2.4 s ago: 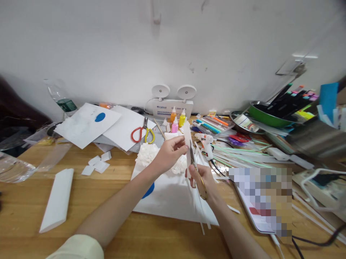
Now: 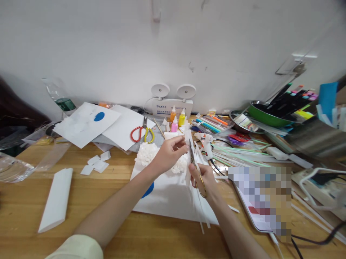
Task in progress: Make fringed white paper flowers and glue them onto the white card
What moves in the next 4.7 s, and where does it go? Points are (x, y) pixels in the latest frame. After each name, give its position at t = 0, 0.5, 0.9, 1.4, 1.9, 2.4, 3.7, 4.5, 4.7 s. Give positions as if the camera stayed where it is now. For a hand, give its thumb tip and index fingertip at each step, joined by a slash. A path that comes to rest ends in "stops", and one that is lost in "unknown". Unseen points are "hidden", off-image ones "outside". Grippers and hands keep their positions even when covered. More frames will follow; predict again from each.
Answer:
gold-handled scissors: (196, 168) (195, 167) (195, 168) (196, 169) (196, 169) (195, 168) (201, 162) (197, 153) (193, 158)
left hand: (190, 146)/(192, 146) (188, 142)/(190, 141) (187, 142)/(188, 143) (188, 143)/(190, 135) (188, 144)/(190, 135) (187, 144)/(189, 133) (182, 138)/(183, 128) (200, 169)/(195, 168) (193, 161)/(190, 164)
right hand: (187, 165)/(195, 180) (186, 165)/(193, 180) (187, 165)/(193, 181) (187, 165)/(194, 181) (187, 165)/(193, 181) (187, 165)/(194, 181) (188, 162)/(191, 166) (193, 161)/(195, 161) (192, 159)/(192, 159)

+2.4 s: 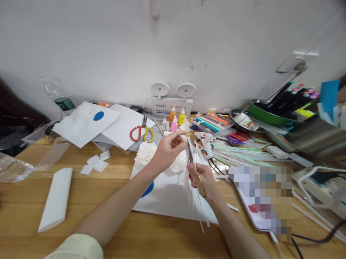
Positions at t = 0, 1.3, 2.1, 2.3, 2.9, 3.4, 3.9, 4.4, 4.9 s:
gold-handled scissors: (195, 168) (200, 161) (196, 152) (192, 157) (159, 135) (120, 131) (121, 134) stops
narrow white paper strip: hidden hidden hidden hidden hidden hidden hidden (205, 153) (188, 166)
left hand: (186, 143)/(189, 133) (182, 137)/(183, 127) (199, 168)/(195, 167) (193, 160)/(190, 164) (150, 139)/(149, 144) (111, 128)/(114, 132) (124, 138)/(125, 134) (133, 193)/(138, 183) (134, 208)/(140, 198)
right hand: (186, 164)/(194, 180) (188, 161)/(190, 165) (192, 160)/(194, 160) (192, 158)/(192, 158) (195, 154)/(193, 152) (189, 160)/(187, 156) (188, 160)/(185, 157) (206, 151)/(202, 151) (186, 157)/(186, 159)

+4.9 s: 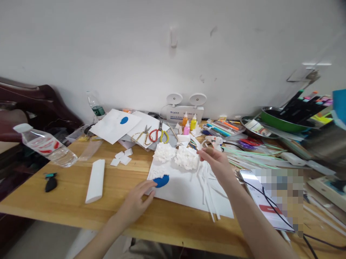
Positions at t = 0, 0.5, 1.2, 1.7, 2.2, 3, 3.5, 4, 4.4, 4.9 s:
narrow white paper strip: (201, 160) (196, 162) (187, 169) (199, 164) (199, 169) (217, 158) (190, 168) (203, 165) (201, 172) (193, 175)
left hand: (155, 192)/(159, 185) (195, 156)/(194, 148) (188, 171)/(188, 179) (174, 156)/(175, 160) (175, 136)/(177, 135) (179, 161)/(184, 159) (181, 168)/(182, 155) (181, 165)/(182, 157) (187, 174)/(188, 161) (187, 175)/(192, 172)
right hand: (199, 151)/(199, 154) (193, 157)/(195, 167) (189, 166)/(187, 168) (201, 158)/(201, 161) (204, 168)/(202, 168) (223, 151)/(223, 154) (193, 161)/(192, 164) (203, 161)/(205, 165) (202, 173)/(205, 175) (198, 175)/(197, 178)

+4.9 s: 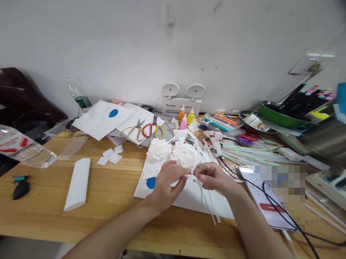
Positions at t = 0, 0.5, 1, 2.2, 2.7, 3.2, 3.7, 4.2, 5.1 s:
narrow white paper strip: (192, 177) (182, 173) (181, 171) (182, 170) (181, 169) (181, 167) (179, 166) stops
left hand: (185, 177)/(191, 173) (186, 174)/(187, 177) (185, 172)/(185, 176) (183, 170)/(187, 169) (183, 169)/(187, 167) (182, 167)/(184, 165) (179, 165)/(182, 166) stops
right hand: (199, 177)/(197, 179) (187, 169)/(189, 173) (188, 171)/(189, 175) (185, 170)/(186, 172) (185, 167)/(185, 166) (185, 166)/(185, 168) (182, 168)/(184, 170) (183, 167)/(183, 168) (185, 166)/(184, 167)

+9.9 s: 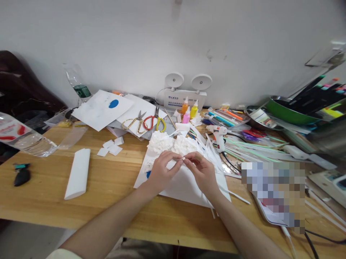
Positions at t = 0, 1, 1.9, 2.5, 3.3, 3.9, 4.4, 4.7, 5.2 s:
left hand: (182, 161)/(183, 161) (180, 161)/(184, 161) (181, 162)/(187, 160) (181, 164)/(188, 154) (182, 162)/(183, 161) (180, 160)/(182, 161) (180, 161)/(184, 160) stops

